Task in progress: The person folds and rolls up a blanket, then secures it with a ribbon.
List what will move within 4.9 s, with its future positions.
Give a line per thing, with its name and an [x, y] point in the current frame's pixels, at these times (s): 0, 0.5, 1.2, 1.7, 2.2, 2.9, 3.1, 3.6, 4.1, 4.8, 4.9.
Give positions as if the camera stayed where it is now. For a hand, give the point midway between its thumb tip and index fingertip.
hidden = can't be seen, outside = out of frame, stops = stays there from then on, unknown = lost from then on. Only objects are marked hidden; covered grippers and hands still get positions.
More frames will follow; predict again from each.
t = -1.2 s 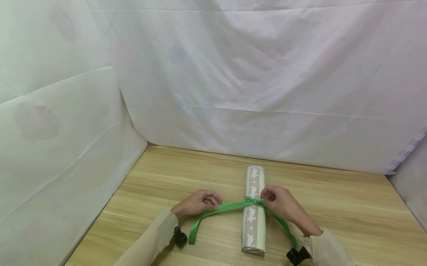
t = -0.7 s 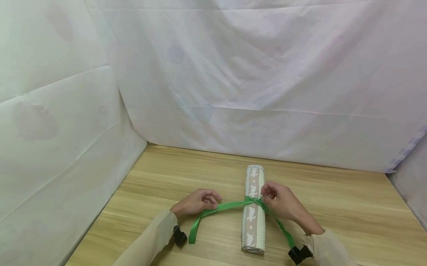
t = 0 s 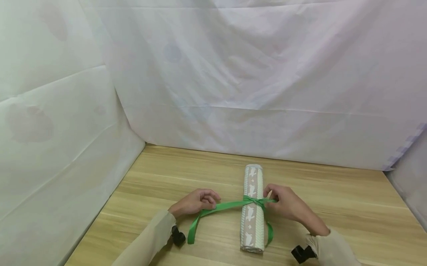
left hand: [218, 206] [218, 205] [217, 206] [217, 205] [217, 205] [217, 204] [217, 204] [216, 201] [214, 197] [209, 194] [208, 195]
right hand: [267, 203] [272, 206] [275, 210] [277, 204] [286, 204] [290, 195] [293, 195] [293, 208] [294, 209] [296, 213] [295, 214]

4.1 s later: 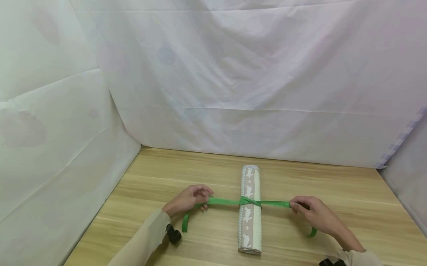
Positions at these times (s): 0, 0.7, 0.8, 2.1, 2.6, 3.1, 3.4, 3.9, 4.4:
left hand: [211, 198] [206, 196] [205, 196] [224, 200] [232, 199] [233, 206] [235, 202] [236, 200] [238, 196]

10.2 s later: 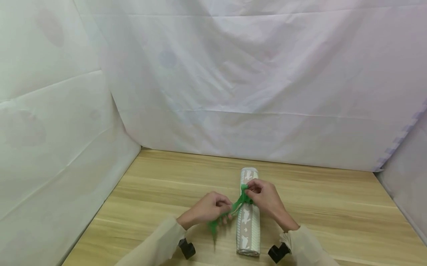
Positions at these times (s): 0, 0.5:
left hand: [234, 212] [252, 228]

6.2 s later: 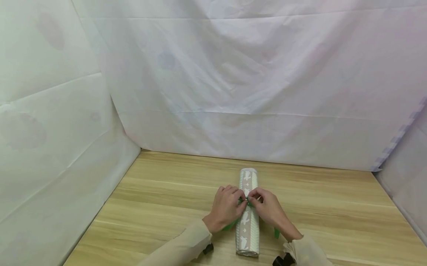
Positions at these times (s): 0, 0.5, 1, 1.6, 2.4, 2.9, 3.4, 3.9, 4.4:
left hand: [247, 202] [244, 203] [244, 204] [246, 201] [243, 201] [243, 200] [242, 200] [241, 200] [237, 200]
right hand: [250, 200] [249, 204] [252, 203] [251, 205] [252, 204] [254, 201] [257, 200] [261, 200] [265, 201]

